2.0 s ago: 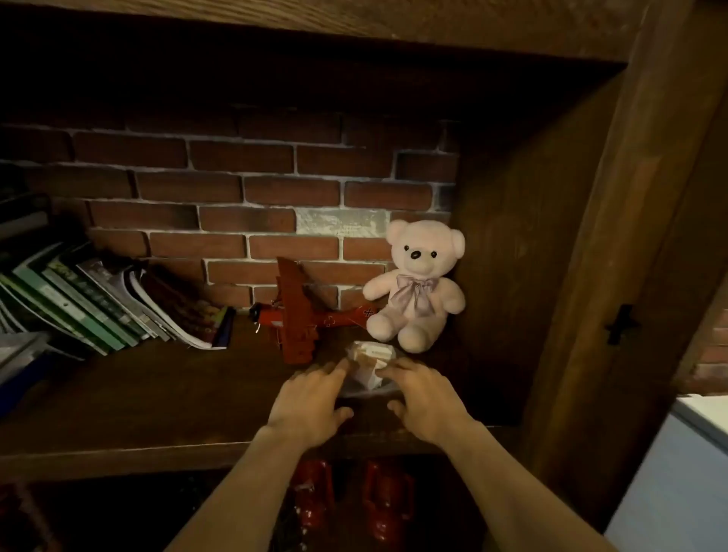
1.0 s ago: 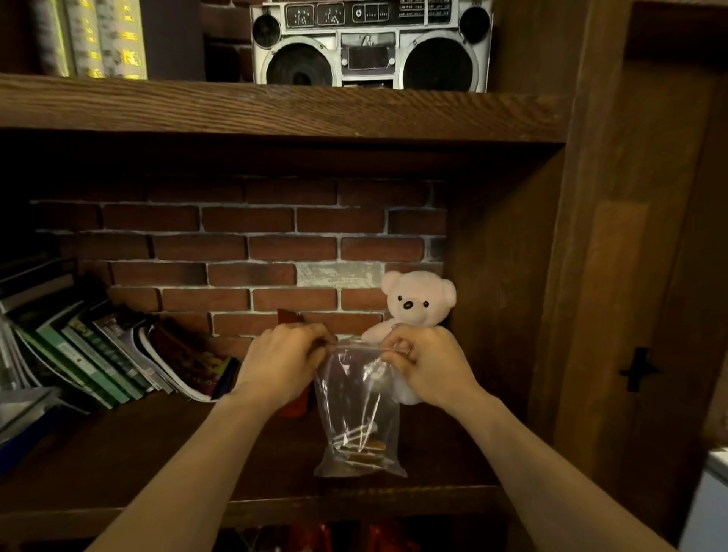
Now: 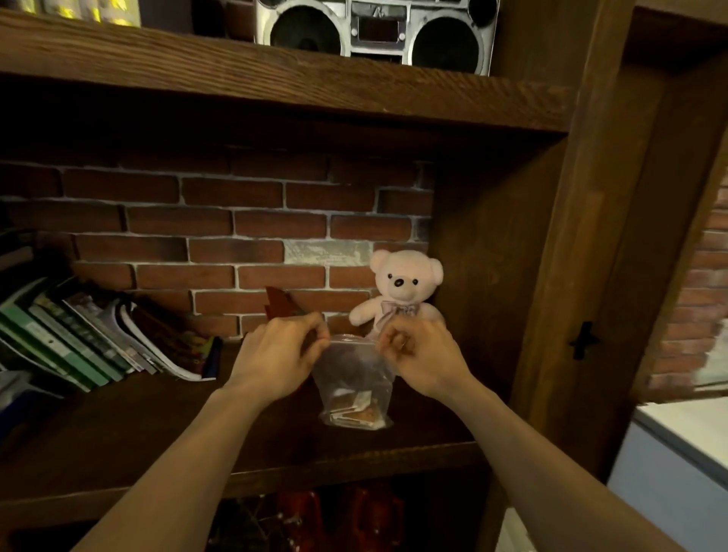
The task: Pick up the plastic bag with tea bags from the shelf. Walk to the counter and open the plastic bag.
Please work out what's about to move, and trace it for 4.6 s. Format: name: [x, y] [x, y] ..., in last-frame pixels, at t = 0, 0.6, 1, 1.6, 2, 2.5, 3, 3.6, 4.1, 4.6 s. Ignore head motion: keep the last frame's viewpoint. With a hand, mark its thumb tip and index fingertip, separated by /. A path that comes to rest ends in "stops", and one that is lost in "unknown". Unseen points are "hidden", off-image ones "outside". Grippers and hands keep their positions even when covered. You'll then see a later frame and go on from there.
clear plastic zip bag: [355, 382] [505, 443] outside hidden hidden hidden hidden hidden hidden hidden
bunch of orange and white tea bags: [355, 411] [501, 484] outside hidden hidden hidden hidden hidden hidden hidden
left hand: [328, 339]/[323, 338] [475, 378]/[472, 376] outside unknown
right hand: [381, 344]/[381, 350] [543, 393]/[546, 402] outside unknown

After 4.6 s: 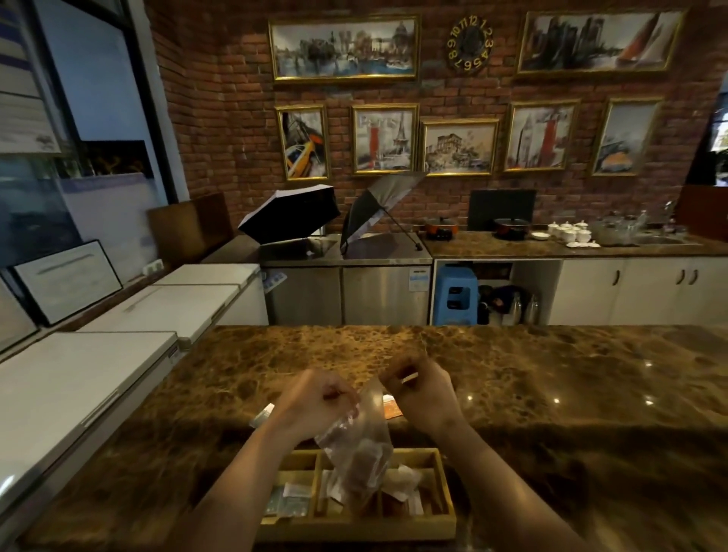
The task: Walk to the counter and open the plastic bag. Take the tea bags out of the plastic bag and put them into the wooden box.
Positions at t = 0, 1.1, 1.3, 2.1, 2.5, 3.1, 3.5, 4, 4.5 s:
clear plastic zip bag: [361, 438] [343, 434] [351, 436] [361, 378] [349, 375] [354, 430] [345, 444] [348, 441] [359, 428]
bunch of orange and white tea bags: [364, 467] [340, 475] [352, 463] [370, 406] [380, 399] [388, 398] [362, 413] [353, 433] [341, 476]
left hand: [350, 400]/[362, 402] [338, 394]/[337, 389] [320, 383]/[318, 386] [331, 328]/[335, 326] [301, 351]/[308, 348] [370, 382]/[363, 353] [359, 410]/[363, 382] [355, 400]/[352, 397] [357, 401]/[357, 375]
right hand: [379, 375]/[386, 371] [369, 391]/[363, 397] [395, 389]/[387, 398] [404, 387]/[367, 407] [388, 394]/[376, 392] [388, 405]/[394, 389] [373, 416]/[367, 397] [367, 402]/[367, 397] [381, 394]/[379, 385]

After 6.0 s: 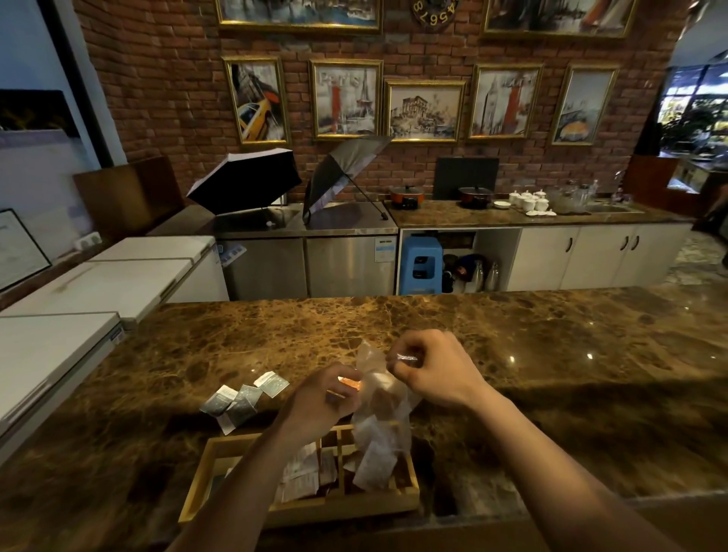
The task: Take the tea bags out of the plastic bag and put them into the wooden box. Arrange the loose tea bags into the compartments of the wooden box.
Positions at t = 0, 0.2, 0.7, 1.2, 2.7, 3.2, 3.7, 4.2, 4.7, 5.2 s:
clear plastic zip bag: [380, 407] [380, 412] [374, 423] [375, 407] [415, 361] [491, 398] [509, 419] stops
left hand: [359, 400]/[363, 380] [354, 402]/[357, 395] [354, 409]/[350, 402] [347, 405]/[346, 382] [394, 385]/[391, 366] [416, 392]/[416, 375] [367, 402]/[366, 385] [248, 446]/[249, 420] [254, 485]/[246, 457] [241, 437]/[240, 420]
right hand: [392, 364]/[389, 365] [385, 369]/[382, 371] [380, 381]/[374, 379] [388, 396]/[384, 376] [443, 394]/[450, 374] [525, 414]/[531, 403] [539, 430]/[545, 431] [429, 416]/[424, 408] [311, 452]/[304, 433] [307, 463]/[308, 452]

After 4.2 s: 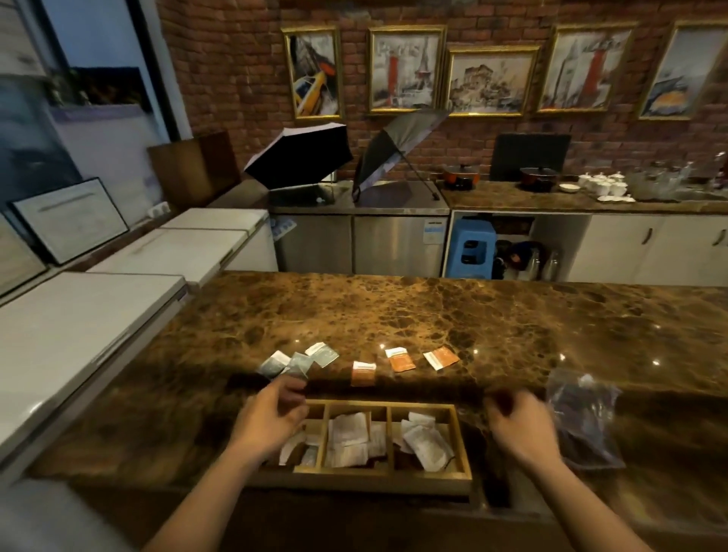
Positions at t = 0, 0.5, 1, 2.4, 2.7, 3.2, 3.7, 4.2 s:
left hand: [306, 410]/[308, 385] [309, 447]/[302, 420] [299, 401]/[298, 384] [386, 424]/[389, 407] [366, 435]/[378, 410] [365, 440]/[374, 413] stops
right hand: [489, 404]/[484, 395] [365, 423]/[359, 404] [360, 434]/[361, 423] [421, 445]/[400, 407] [430, 432]/[421, 413] [432, 429]/[419, 419] [438, 451]/[430, 445] [434, 445]/[417, 433]

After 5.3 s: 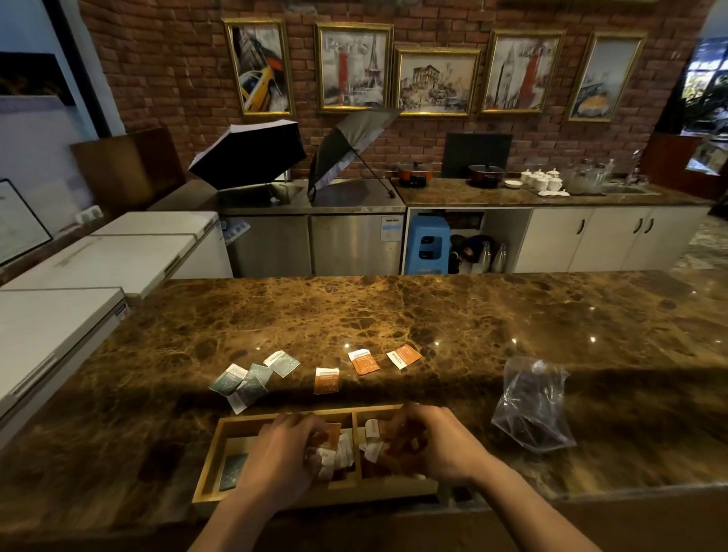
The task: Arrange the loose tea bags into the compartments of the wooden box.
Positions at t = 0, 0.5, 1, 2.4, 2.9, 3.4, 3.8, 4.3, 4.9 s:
orange tea bag: [326, 380] [326, 380] [326, 380] [325, 374] [327, 436] [328, 454] stops
orange tea bag: [404, 356] [404, 356] [404, 356] [389, 371] [384, 437] [387, 454] stops
green tea bag: [245, 397] [245, 397] [245, 397] [245, 397] [245, 397] [245, 397] [248, 390] [253, 383] [250, 390]
left hand: [325, 455]/[333, 420] [332, 448]/[340, 423] [347, 377]/[338, 369] [340, 396]/[333, 394] [352, 518]/[346, 475] [313, 404]/[312, 397] [255, 372]/[254, 378] [257, 380]/[255, 380] [251, 386]/[253, 387]
right hand: [400, 459]/[392, 432] [387, 432]/[375, 419] [401, 373]/[402, 364] [386, 396]/[379, 372] [383, 468]/[372, 434] [372, 408]/[363, 399] [352, 374]/[354, 363] [352, 378]/[356, 366] [344, 386]/[353, 378]

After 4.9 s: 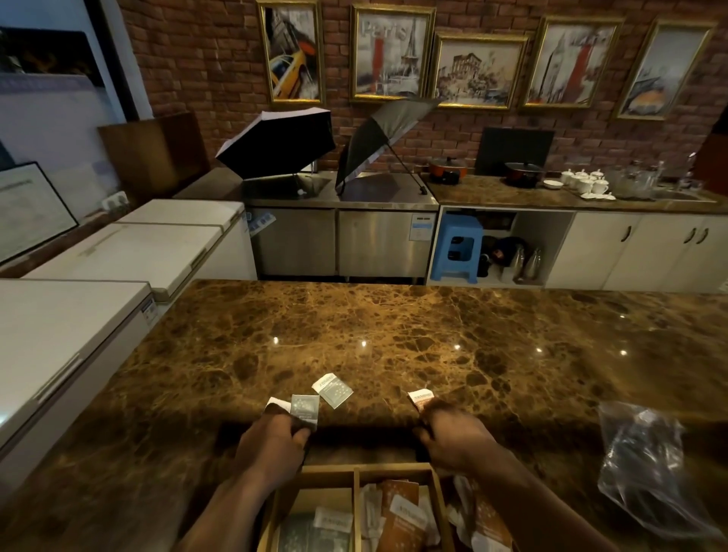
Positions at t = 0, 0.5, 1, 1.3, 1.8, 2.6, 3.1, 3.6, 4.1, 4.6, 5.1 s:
orange tea bag: [423, 401] [413, 404] [414, 412] [415, 401] [392, 494] hidden hidden hidden hidden hidden hidden
green tea bag: [300, 425] [289, 426] [298, 446] [302, 453] [313, 512] [320, 511] [320, 511] [320, 511] hidden hidden hidden
green tea bag: [276, 407] [276, 407] [276, 407] [276, 407] [276, 407] [276, 407] [276, 416] [282, 432] [319, 539] outside hidden
green tea bag: [332, 390] [332, 390] [332, 390] [332, 390] [332, 390] [332, 390] [330, 391] [345, 404] [340, 471] [330, 520] [330, 520]
left hand: [306, 424]/[306, 422] [293, 416]/[294, 407] [301, 434]/[306, 426] [299, 454]/[304, 435] [321, 533]/[328, 503] [272, 429]/[273, 403] [272, 419]/[272, 401] [276, 417]/[273, 418] [317, 550]/[315, 541] [275, 480]/[272, 475] [302, 432]/[306, 398]
right hand: [414, 429]/[420, 417] [408, 437]/[415, 433] [408, 436]/[418, 439] [415, 429]/[413, 419] [396, 537]/[398, 513] [338, 408]/[335, 389] [332, 400]/[333, 393] [347, 406]/[342, 399] [345, 479]/[332, 463] [342, 467]/[332, 457] [378, 418]/[379, 397]

